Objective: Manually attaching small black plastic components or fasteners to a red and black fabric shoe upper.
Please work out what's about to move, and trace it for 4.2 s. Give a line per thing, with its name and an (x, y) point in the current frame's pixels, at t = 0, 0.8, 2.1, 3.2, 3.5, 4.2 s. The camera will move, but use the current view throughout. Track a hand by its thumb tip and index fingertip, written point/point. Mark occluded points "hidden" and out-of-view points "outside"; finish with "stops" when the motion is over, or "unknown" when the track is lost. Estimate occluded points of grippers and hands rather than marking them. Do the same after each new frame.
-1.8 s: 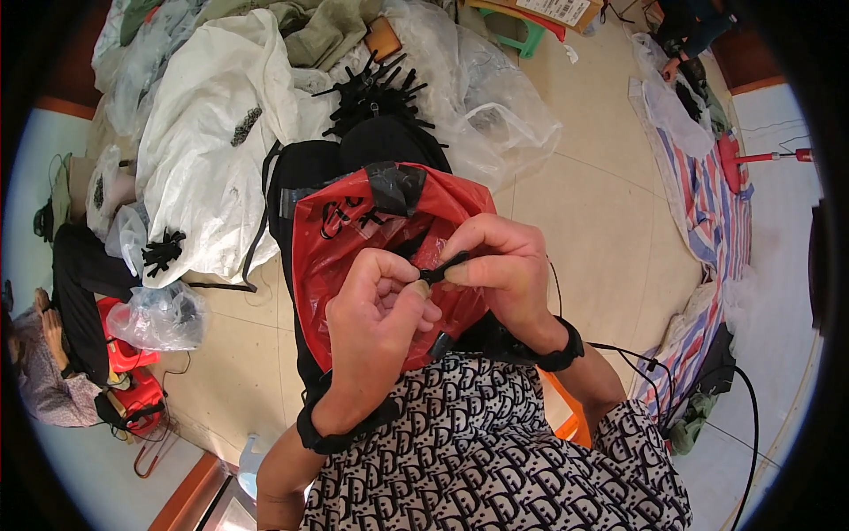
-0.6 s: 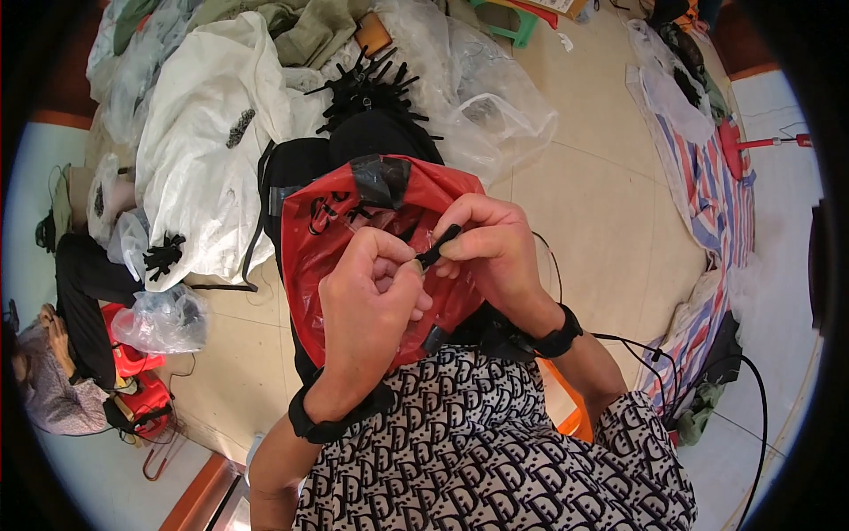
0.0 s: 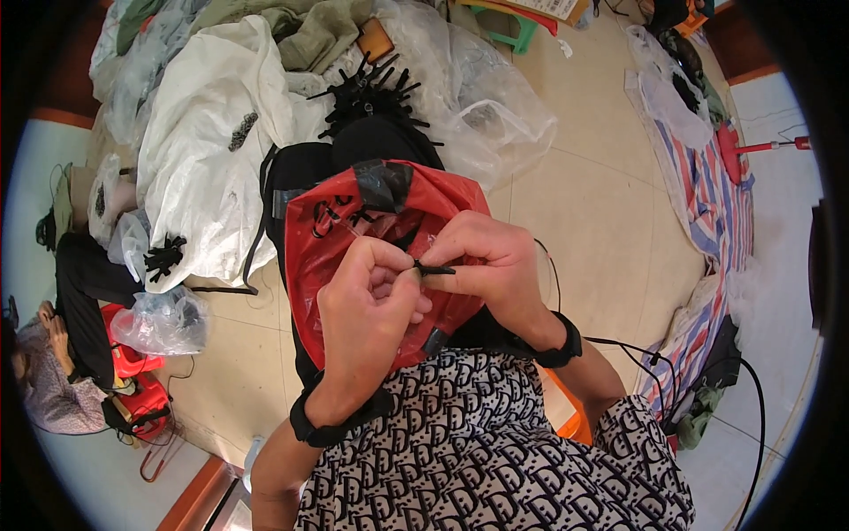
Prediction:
short black fabric strap: (431, 269) (432, 326) (404, 340) (408, 324) (407, 323) (418, 324)
left hand: (411, 271)/(405, 268) (419, 317)/(404, 283) (404, 347)/(388, 292) (392, 332)/(388, 282) (405, 328)/(395, 281) (401, 322)/(391, 305)
right hand: (434, 282)/(432, 262) (440, 319)/(432, 305) (420, 334)/(413, 326) (418, 342)/(406, 305) (417, 331)/(411, 299) (419, 329)/(420, 306)

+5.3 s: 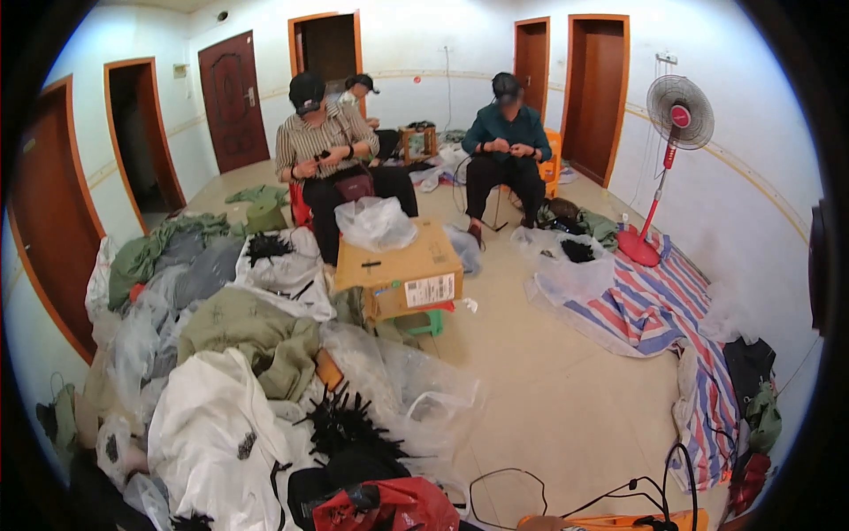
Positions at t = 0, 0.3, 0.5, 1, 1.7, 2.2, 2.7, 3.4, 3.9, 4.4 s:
short black fabric strap: hidden hidden hidden outside outside (384, 507) stops
left hand: outside outside outside (352, 529)/(371, 517) (372, 527)/(369, 514) (386, 521)/(374, 509) (384, 518)/(374, 511) (372, 520)/(370, 514) (380, 519)/(375, 517) (380, 521)/(374, 516)
right hand: (421, 516)/(399, 504) (401, 504)/(374, 494) (401, 504)/(372, 496) outside/(365, 515) outside/(367, 520) (389, 506)/(383, 501) (391, 496)/(387, 497) (394, 505)/(388, 503) stops

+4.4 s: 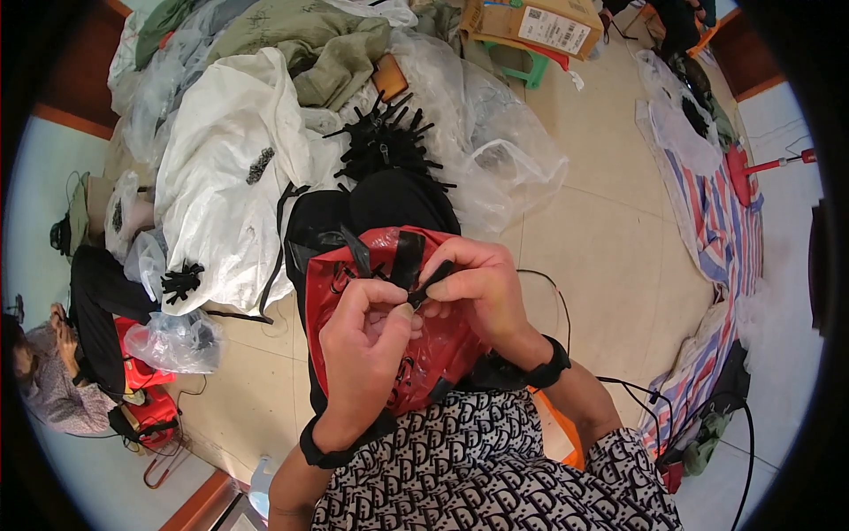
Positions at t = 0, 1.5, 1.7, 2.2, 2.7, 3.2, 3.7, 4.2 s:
short black fabric strap: (427, 285) (424, 299) (426, 299) (428, 302) (425, 308) (419, 315) stops
small metal buckle: (411, 304) (408, 324) (410, 321) (414, 325) (408, 334) stops
left hand: (405, 311)/(400, 299) (393, 326)/(399, 311) (396, 327)/(400, 310) (399, 329)/(405, 313) (397, 333)/(405, 320) (393, 338)/(401, 324) (390, 341)/(402, 327) (392, 338)/(397, 319)
right hand: (436, 287)/(429, 282) (433, 300)/(429, 300) (434, 302)/(430, 301) (437, 305)/(433, 304) (433, 311)/(427, 311) (433, 313)/(428, 324) (430, 311)/(429, 323) (427, 316)/(431, 325)

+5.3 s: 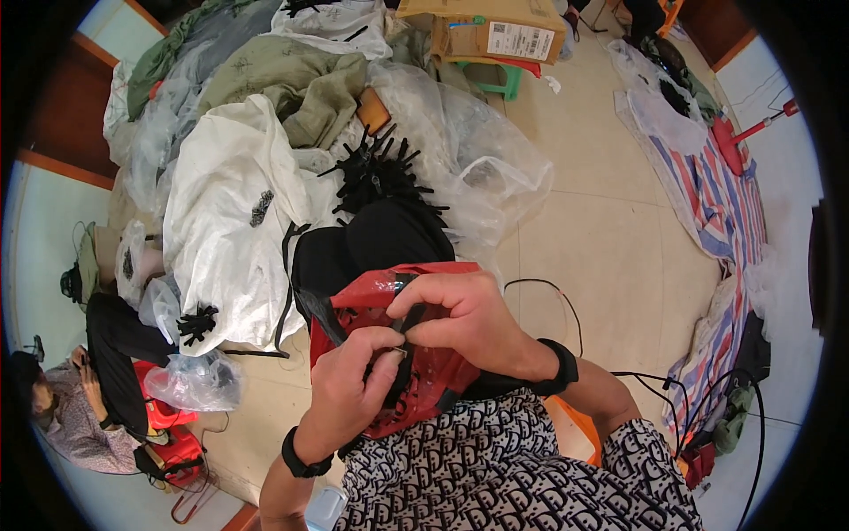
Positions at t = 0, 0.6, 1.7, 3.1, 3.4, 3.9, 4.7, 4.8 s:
short black fabric strap: (406, 331) (400, 357) (414, 356) (416, 339) (415, 343) stops
left hand: (395, 353)/(395, 338) (398, 355)/(389, 334) (412, 357)/(398, 344) (406, 359)/(397, 340) (401, 359)/(398, 340) (403, 366)/(396, 347) stops
right hand: (410, 335)/(398, 315) (419, 337)/(395, 331) (423, 354)/(395, 327) (421, 363)/(406, 317) (415, 367)/(403, 316) (423, 349)/(403, 323) stops

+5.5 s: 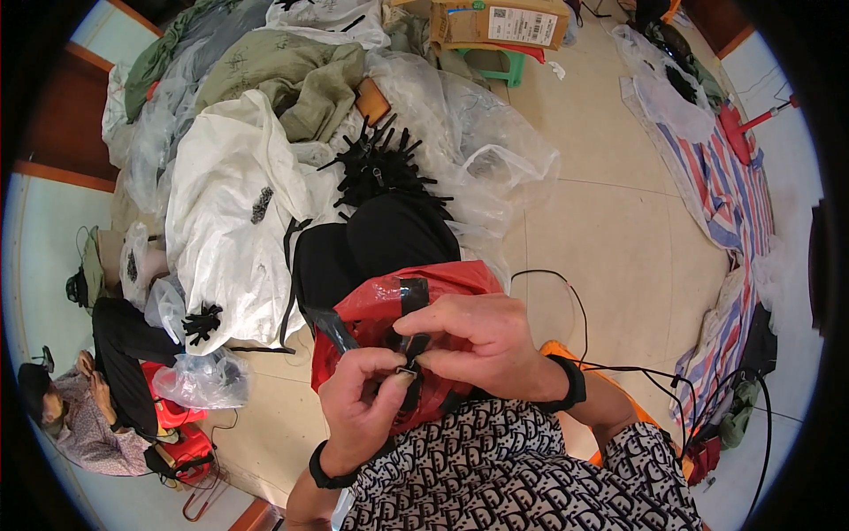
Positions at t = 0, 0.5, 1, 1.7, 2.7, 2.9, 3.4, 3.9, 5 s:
short black fabric strap: (414, 357) (414, 361) (412, 372) (423, 360) (430, 353) (432, 354) (434, 372) (418, 370) (397, 353)
small metal buckle: (407, 370) (408, 369) (409, 368) (419, 359) hidden hidden (427, 371) (411, 369) hidden
right hand: (423, 356)/(404, 325) (422, 352)/(405, 331) (422, 361)/(403, 349) (425, 363)/(421, 342) (430, 348)/(428, 336) (433, 354)/(431, 343) (440, 367)/(434, 359) (417, 372)/(411, 360) (420, 354)/(388, 337)

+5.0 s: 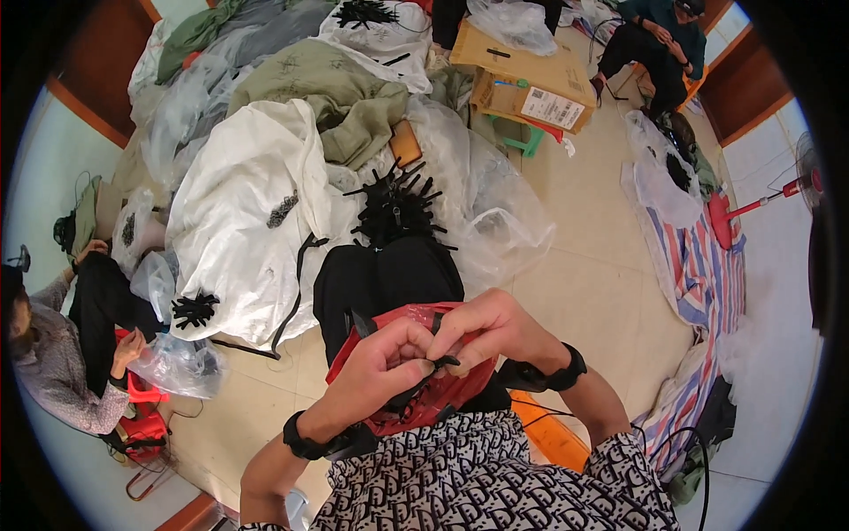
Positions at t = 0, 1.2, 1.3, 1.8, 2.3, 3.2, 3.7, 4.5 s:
short black fabric strap: (436, 366) (425, 381) (426, 380) (426, 382) (428, 386) (432, 389) (429, 399) (430, 404)
small metal buckle: hidden (437, 372) (436, 370) (440, 369) (442, 375) (450, 381) (445, 388) (445, 393)
left hand: (428, 366)/(435, 350) (427, 368)/(435, 365) (426, 367)/(437, 363) (429, 366)/(434, 363) (431, 370)/(436, 367) (433, 376)/(435, 374) (431, 381)/(443, 379) (437, 375)/(449, 375)
right hand: (455, 368)/(434, 353) (448, 363)/(435, 358) (448, 362)/(432, 356) (451, 368)/(428, 357) (448, 372)/(431, 363) (462, 386)/(434, 374) (461, 391)/(439, 381) (454, 396)/(446, 384)

